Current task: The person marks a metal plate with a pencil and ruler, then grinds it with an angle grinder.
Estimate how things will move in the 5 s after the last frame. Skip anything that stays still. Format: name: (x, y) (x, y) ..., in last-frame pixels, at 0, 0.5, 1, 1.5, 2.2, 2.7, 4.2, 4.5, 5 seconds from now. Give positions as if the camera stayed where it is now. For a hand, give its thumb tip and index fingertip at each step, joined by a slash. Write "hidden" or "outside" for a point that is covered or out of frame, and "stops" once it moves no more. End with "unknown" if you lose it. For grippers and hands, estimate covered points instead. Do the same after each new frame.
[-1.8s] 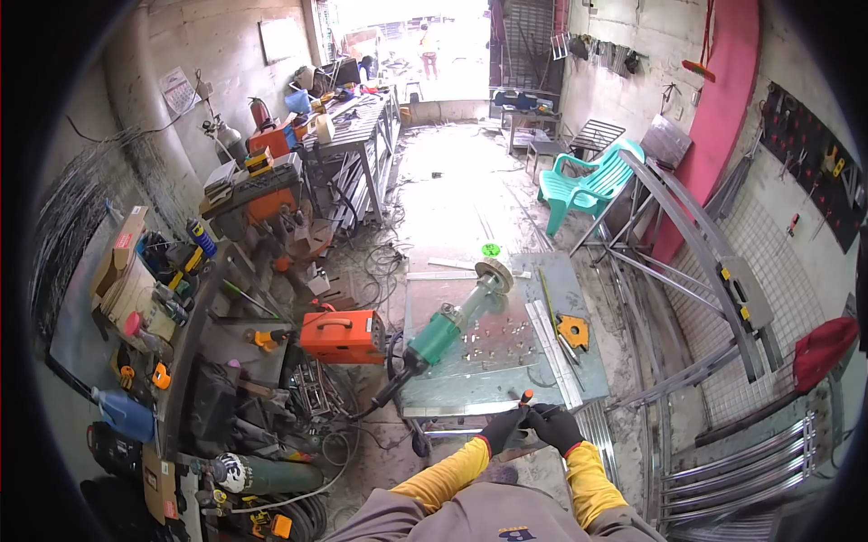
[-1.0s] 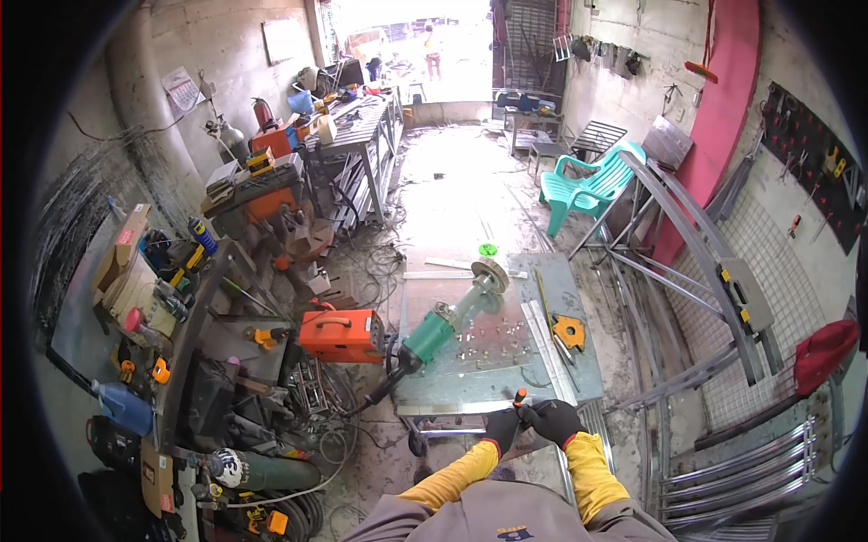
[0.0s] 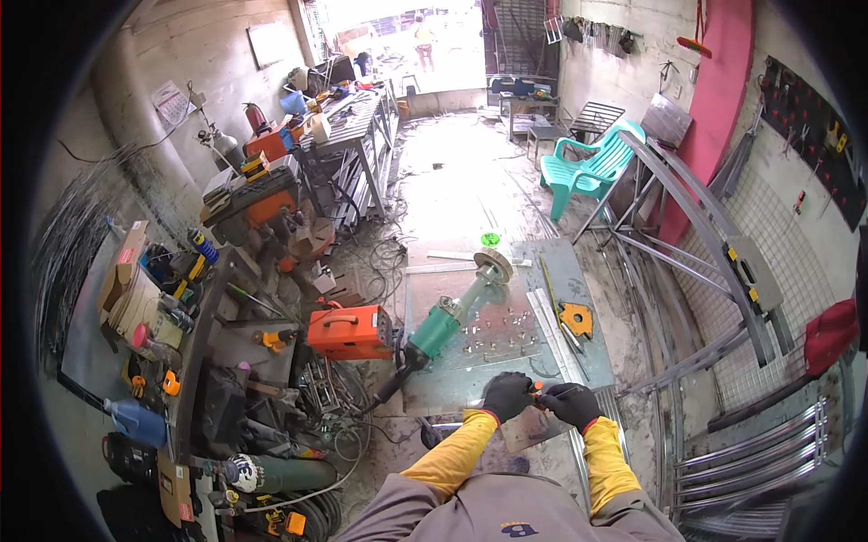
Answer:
left hand: (533, 398)/(526, 391) (530, 399)/(525, 392) (530, 400)/(527, 391) (525, 400)/(523, 391) (512, 403)/(510, 389) (511, 403)/(508, 388) (518, 403)/(515, 388) (517, 405)/(516, 386) (516, 413)/(520, 404)
right hand: (541, 400)/(545, 399) (538, 406)/(542, 393) (542, 403)/(543, 394) (545, 401)/(545, 395) (548, 401)/(544, 396) (541, 400)/(539, 394) (526, 412)/(526, 394) (523, 413)/(522, 400) (523, 409)/(519, 400)

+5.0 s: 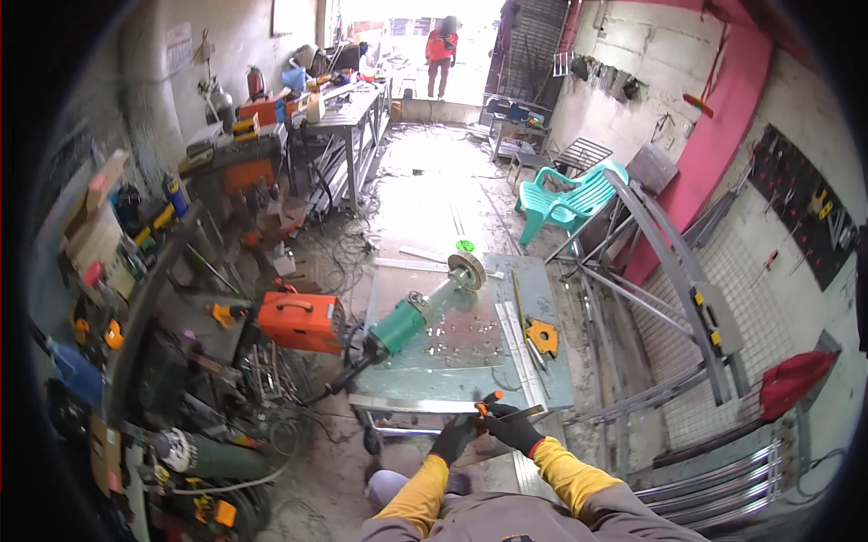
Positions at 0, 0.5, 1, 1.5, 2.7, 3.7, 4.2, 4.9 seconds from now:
left hand: (472, 424)/(477, 415) (470, 414)/(475, 408) (476, 429)/(466, 427) (499, 403)/(492, 390) (471, 420)/(475, 411) (472, 409)/(467, 399) (487, 415)/(477, 424) (481, 410)/(481, 421)

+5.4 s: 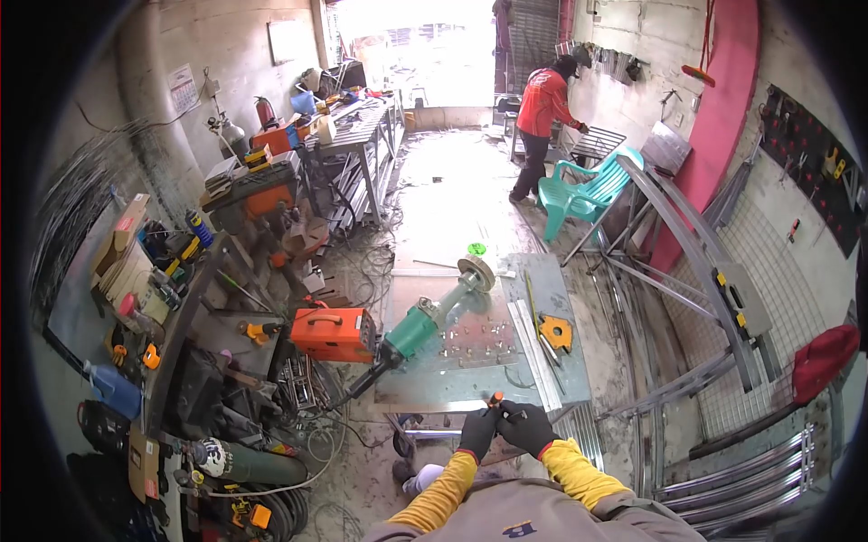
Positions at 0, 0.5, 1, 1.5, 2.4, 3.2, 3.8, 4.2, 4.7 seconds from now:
left hand: (497, 406)/(499, 418) (499, 405)/(497, 420) (496, 407)/(495, 419) (495, 407)/(499, 418) (483, 409)/(480, 391) (483, 410)/(481, 396) stops

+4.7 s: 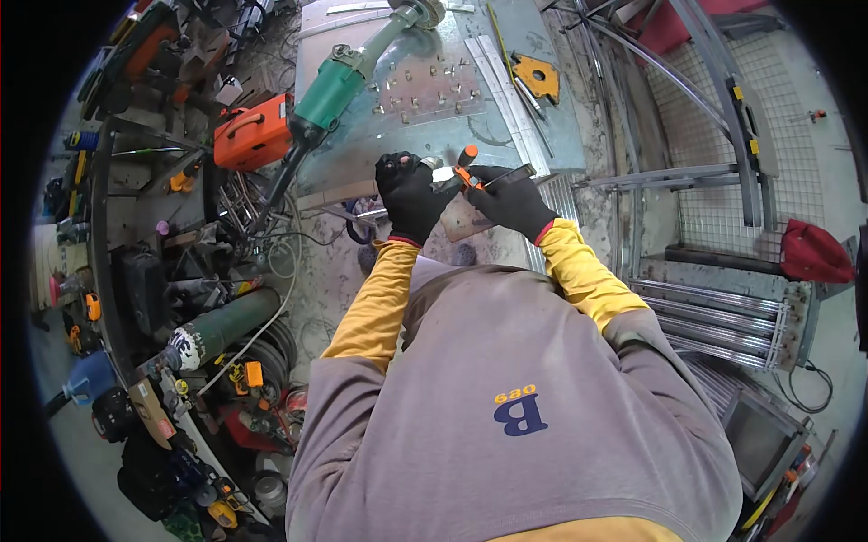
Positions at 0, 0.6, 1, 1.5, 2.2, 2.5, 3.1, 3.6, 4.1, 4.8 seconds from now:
orange bar clamp: (471, 176) (467, 170) (469, 176) (468, 188) (466, 174) (466, 176) (483, 176) stops
left hand: (453, 181)/(434, 168) (434, 185)/(433, 165) (454, 189)/(458, 178) (457, 187)/(461, 183) (457, 183)/(462, 178) (431, 195)/(426, 184) (474, 130)/(479, 122) (470, 136)/(469, 127) (463, 140)/(460, 125) (463, 132)/(470, 135)

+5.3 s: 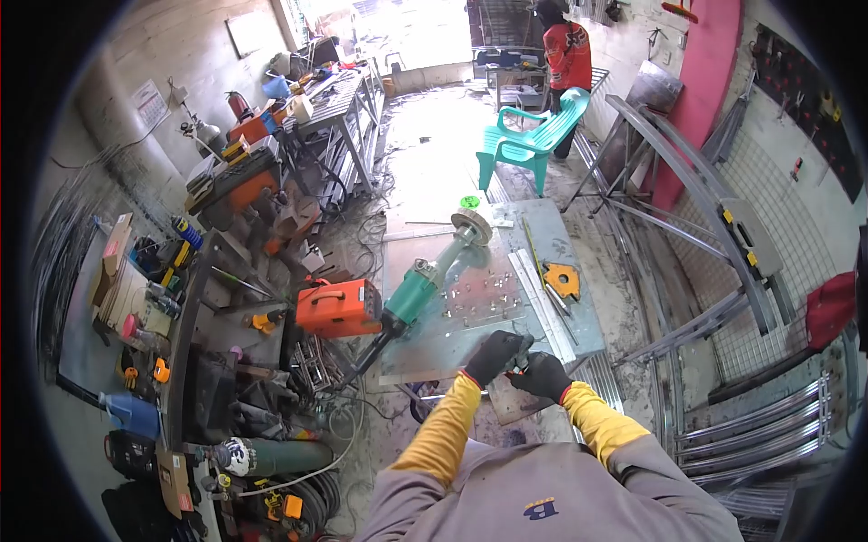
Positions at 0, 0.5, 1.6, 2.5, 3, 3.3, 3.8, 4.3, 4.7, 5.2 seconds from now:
green straight grinder: (422, 282) (422, 282) (422, 282) (419, 290) (436, 272) (435, 306) (437, 461) (463, 467) (458, 468) (400, 471)
left hand: (523, 336)/(523, 352) (503, 331)/(515, 337) (430, 385)/(434, 377) (381, 350)/(378, 335) (408, 355)/(402, 358) (432, 414)/(431, 412) (464, 539)/(446, 536) (481, 532)/(469, 537) (476, 533)/(462, 539) (432, 536)/(422, 539)
right hand: (511, 380)/(521, 369) (512, 378)/(518, 366) (512, 378)/(517, 364) (475, 430)/(488, 421) (459, 299)/(440, 302) (462, 299)/(433, 304) (416, 414)/(415, 421) (440, 414)/(442, 420) (436, 414)/(439, 420) (378, 419)/(381, 423)

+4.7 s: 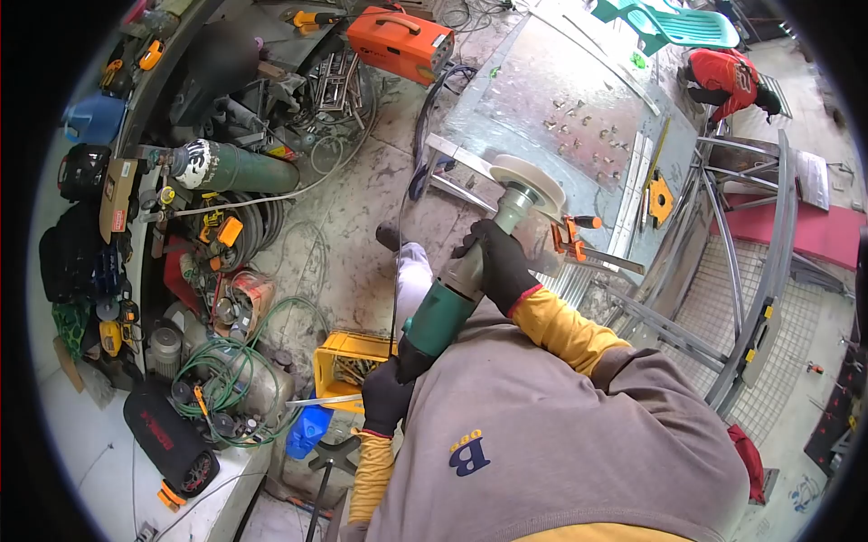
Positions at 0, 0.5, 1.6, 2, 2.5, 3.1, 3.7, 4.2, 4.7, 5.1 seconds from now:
green straight grinder: (453, 294) (394, 265) (448, 290) (411, 270) (464, 295) (457, 292) (442, 284) (470, 298) (474, 302) (408, 270)
left hand: (420, 373)/(400, 368) (377, 355)/(363, 350) (415, 374)/(397, 370) (399, 364)/(383, 361) (430, 378)/(412, 371) (426, 377)/(408, 373) (418, 371)/(401, 366) (437, 381)/(420, 375) (443, 383)/(422, 376) (393, 359)/(378, 357)
right hand: (478, 223)/(472, 230) (406, 185)/(405, 192) (471, 218)/(465, 223) (422, 192)/(422, 198) (485, 226)/(480, 227) (471, 220)/(470, 225) (453, 208)/(450, 213) (489, 229)/(485, 234) (495, 236)/(489, 238) (409, 192)/(409, 199)

